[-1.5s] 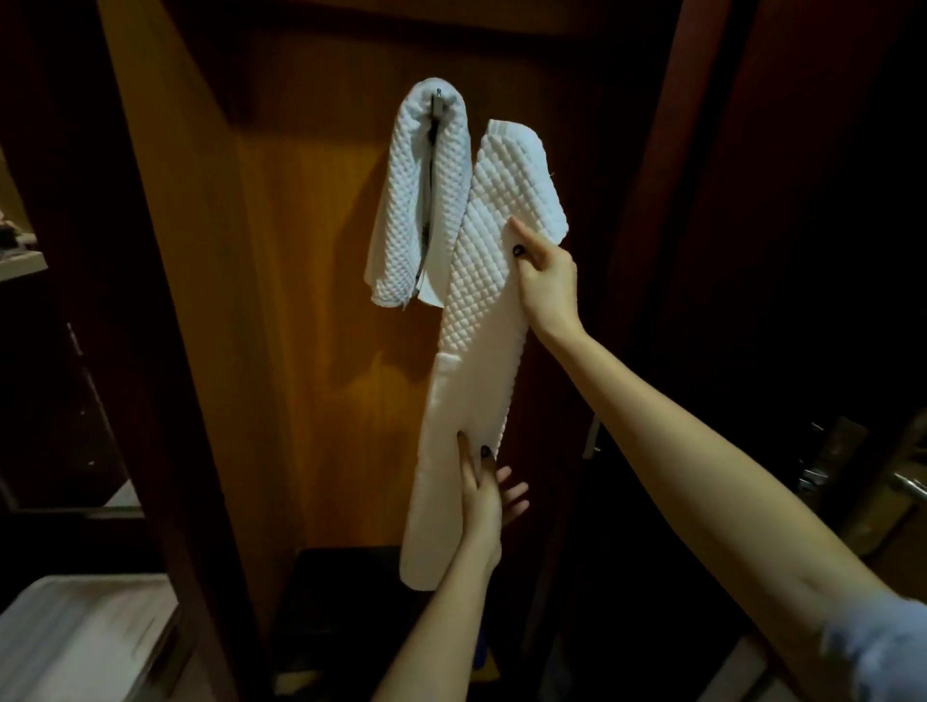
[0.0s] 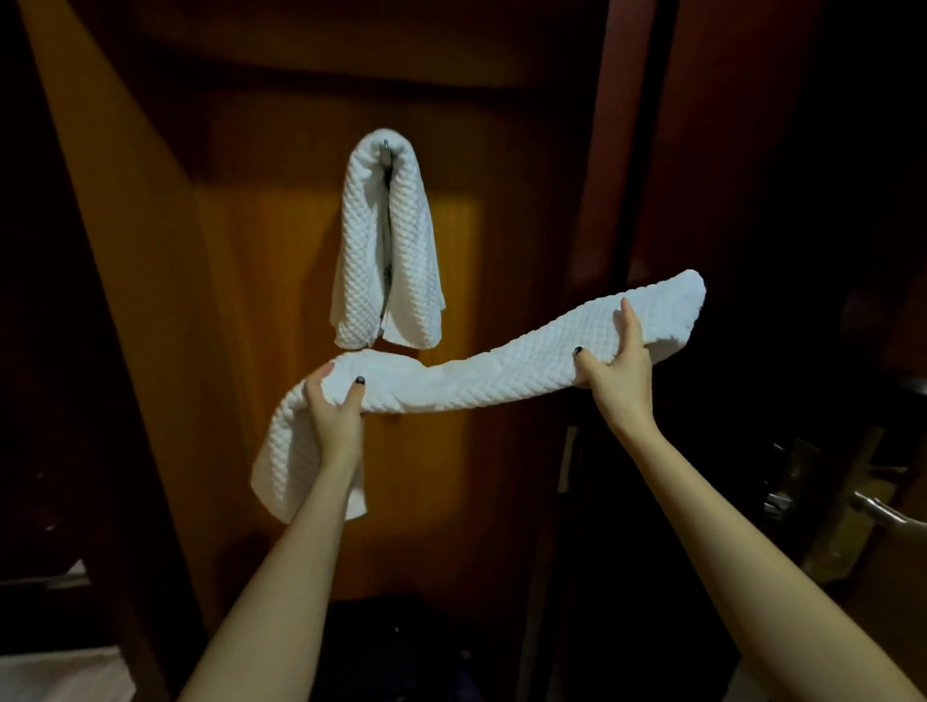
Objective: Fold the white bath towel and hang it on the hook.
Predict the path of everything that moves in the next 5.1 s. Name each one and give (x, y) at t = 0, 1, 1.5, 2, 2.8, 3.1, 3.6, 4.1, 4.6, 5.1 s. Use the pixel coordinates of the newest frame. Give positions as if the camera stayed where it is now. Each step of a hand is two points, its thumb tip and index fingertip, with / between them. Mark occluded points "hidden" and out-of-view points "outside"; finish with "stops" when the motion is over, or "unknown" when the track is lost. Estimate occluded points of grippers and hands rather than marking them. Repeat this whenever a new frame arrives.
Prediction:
white quilted bath towel: (456, 385) (363, 123) (364, 117) (377, 117) (385, 130) (381, 130) (380, 134) (377, 134) (367, 134) (375, 136)
left hand: (359, 381)/(331, 365) (253, 95)/(221, 63) (288, 99)/(263, 74) (305, 100)/(285, 79) (309, 234)/(303, 203) (326, 269)/(320, 242) (323, 277)/(319, 251) (307, 269)/(315, 239) (312, 298)/(310, 260) (326, 316)/(333, 306)
right hand: (582, 354)/(625, 299) (495, 119)/(534, 60) (485, 119)/(520, 92) (488, 122)/(500, 110) (471, 241)/(474, 235) (459, 255)/(458, 227) (481, 277)/(474, 246) (474, 299)/(463, 270) (442, 291)/(438, 264) (457, 304)/(450, 267)

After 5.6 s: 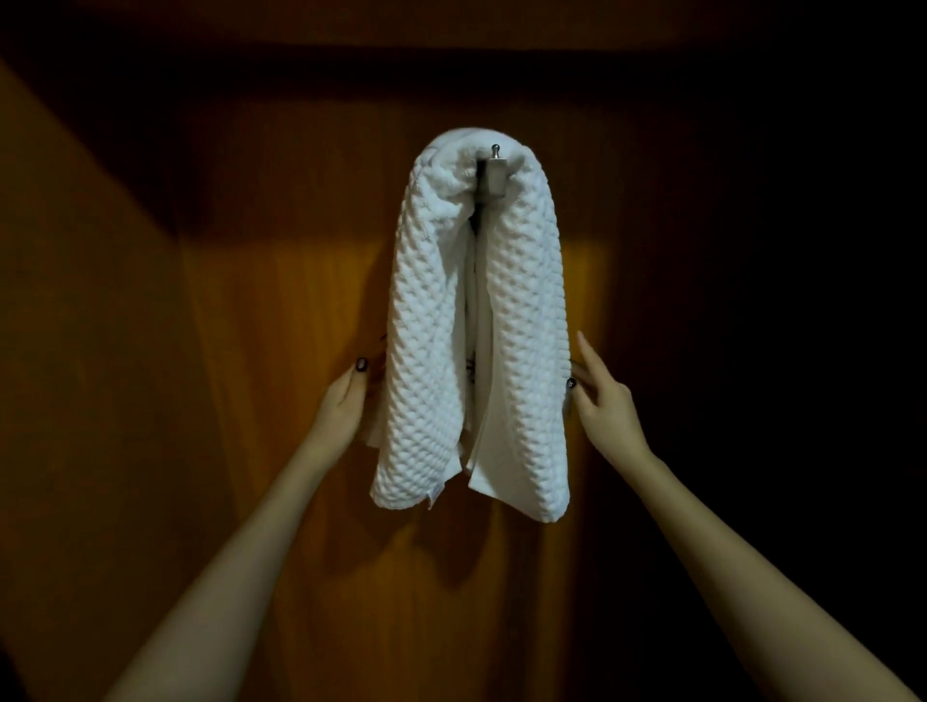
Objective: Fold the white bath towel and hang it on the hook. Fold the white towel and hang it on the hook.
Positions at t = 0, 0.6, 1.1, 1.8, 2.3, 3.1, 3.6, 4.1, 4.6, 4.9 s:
white quilted bath towel: (458, 136) (646, 437) stops
left hand: (367, 359)/(386, 349) (405, 582)/(412, 525) outside outside outside outside outside outside outside outside
right hand: (569, 384)/(577, 329) (644, 602)/(634, 527) outside unknown

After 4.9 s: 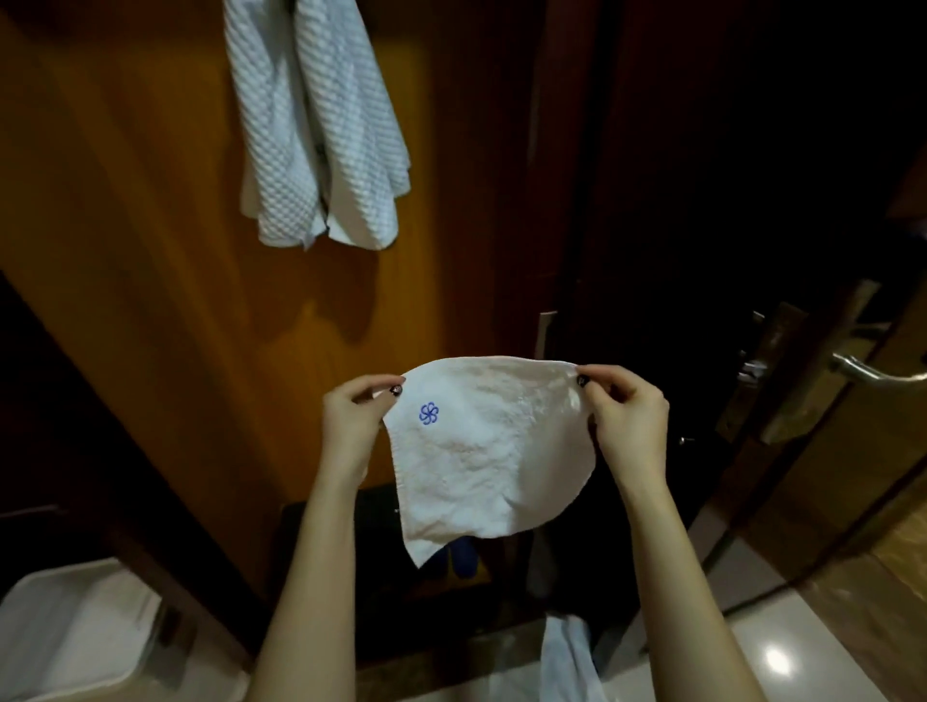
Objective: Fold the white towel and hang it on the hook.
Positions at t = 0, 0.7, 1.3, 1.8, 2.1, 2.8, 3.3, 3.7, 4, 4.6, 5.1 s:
small white towel with blue flower: (485, 449) (454, 458) (466, 464) (478, 450) (492, 429) (517, 435) (484, 400) (480, 353) (491, 368) (508, 377) (524, 386)
left hand: (395, 392)/(403, 379) (433, 363)/(432, 357) (463, 365)/(458, 351) (415, 350)/(408, 324) (434, 347)/(448, 331) (484, 328)/(491, 267) (494, 236)/(500, 223) (434, 208)/(444, 201) (410, 252)/(428, 244) (410, 291)/(432, 283) (414, 296)/(423, 285)
right hand: (590, 383)/(576, 367) (449, 371)/(449, 373) (469, 357)/(471, 360) (518, 343)/(535, 348) (528, 301)/(522, 265) (495, 307)/(512, 247) (521, 375)/(551, 303) (552, 428)/(531, 402) (608, 425)/(595, 419) (632, 428)/(649, 427) (678, 409)/(646, 392)

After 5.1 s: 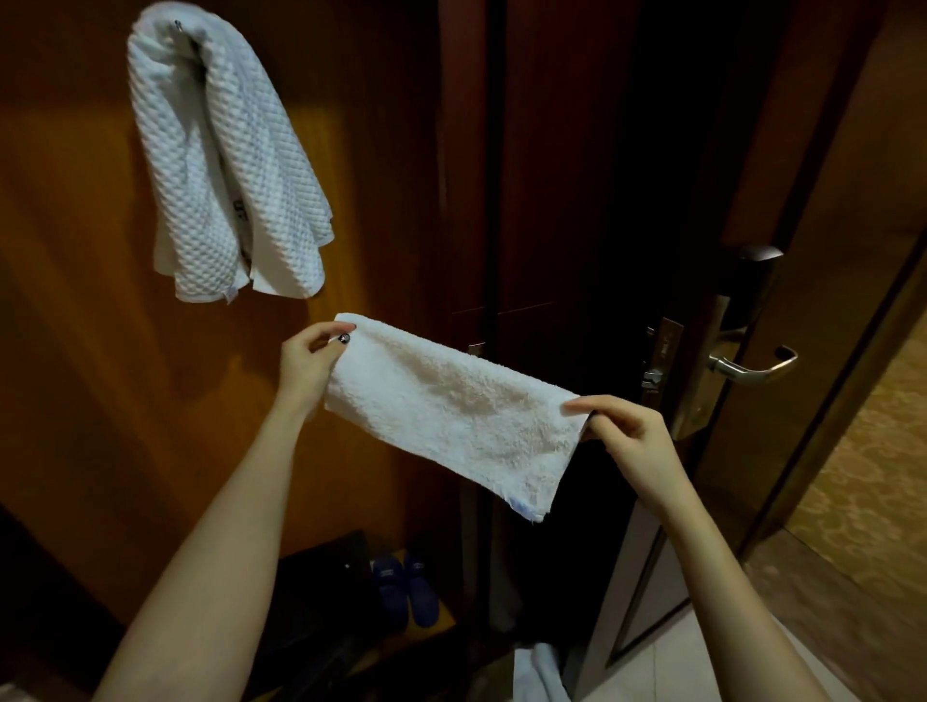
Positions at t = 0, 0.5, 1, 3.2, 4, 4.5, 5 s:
small white towel with blue flower: (456, 412) (475, 401) (482, 348) (463, 354) (478, 332) (492, 329) (471, 322)
left hand: (344, 338)/(351, 328) (355, 354)/(364, 335) (345, 340)/(322, 281) (421, 408)/(459, 403) (434, 386)/(427, 372) (432, 372)/(422, 344) (401, 375)/(405, 365)
right hand: (592, 416)/(562, 404) (600, 389)/(588, 364) (610, 358)/(634, 310) (555, 236)/(540, 231) (563, 233)/(550, 224) (580, 247)/(564, 234) (566, 244)/(547, 236)

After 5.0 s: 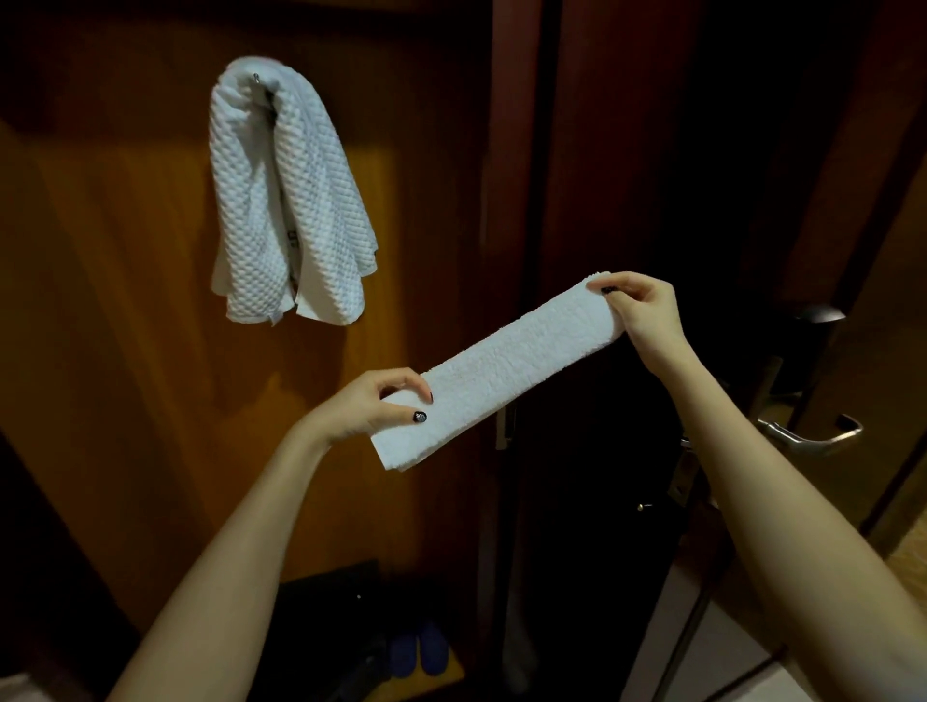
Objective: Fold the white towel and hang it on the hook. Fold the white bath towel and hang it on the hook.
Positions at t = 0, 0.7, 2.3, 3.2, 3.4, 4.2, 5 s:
small white towel with blue flower: (501, 368) (329, 172) (241, 55) (234, 49) (261, 51) stops
left hand: (427, 413)/(432, 404) (184, 214)/(202, 199) (223, 157)/(221, 140) (204, 139)/(206, 114) (204, 162)/(202, 142) (453, 618)/(452, 583) outside
right hand: (606, 293)/(587, 284) (467, 170)/(445, 160) (330, 138)/(331, 130) (333, 162)/(321, 138) (347, 194)/(342, 164) (519, 641)/(511, 608) outside

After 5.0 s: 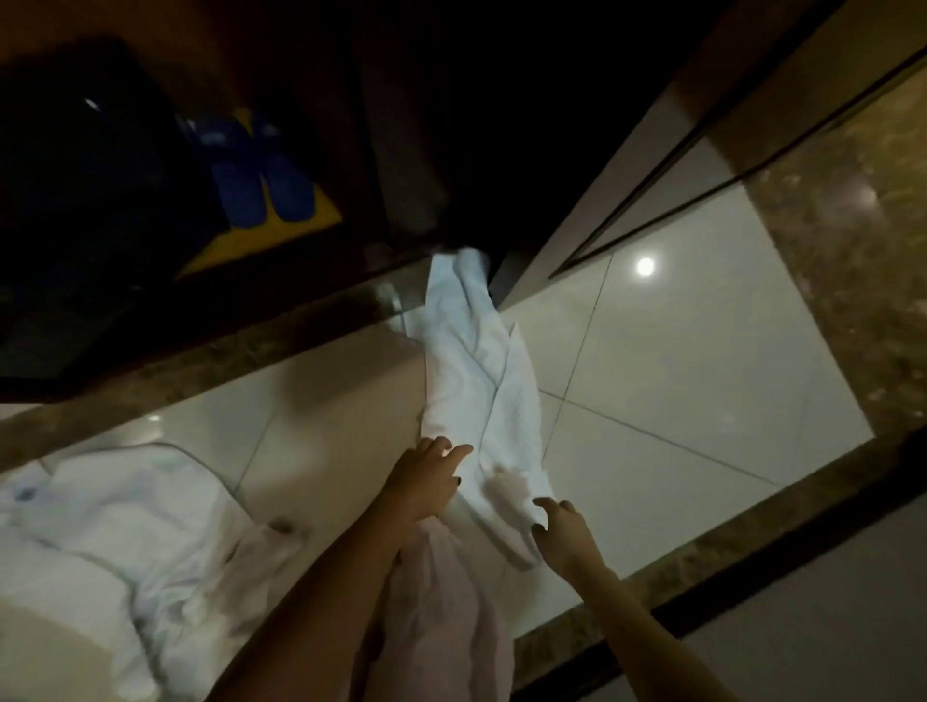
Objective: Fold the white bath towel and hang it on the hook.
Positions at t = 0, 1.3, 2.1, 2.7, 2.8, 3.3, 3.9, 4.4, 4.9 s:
left hand: (456, 470)/(468, 437) (527, 458)/(524, 467) unknown
right hand: (538, 522)/(535, 496) (552, 497)/(563, 503) unknown

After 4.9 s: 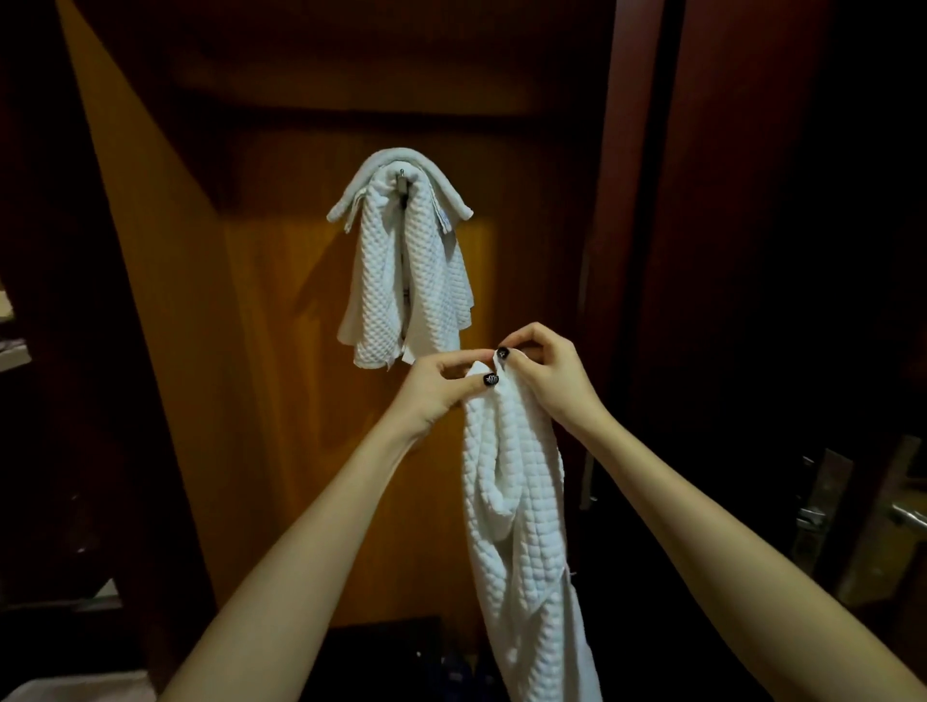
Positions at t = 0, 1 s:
white quilted bath towel: (524, 550) (455, 518)
left hand: (499, 376)/(499, 350) (430, 340)/(425, 327)
right hand: (503, 351)/(500, 352) (532, 369)/(534, 371)

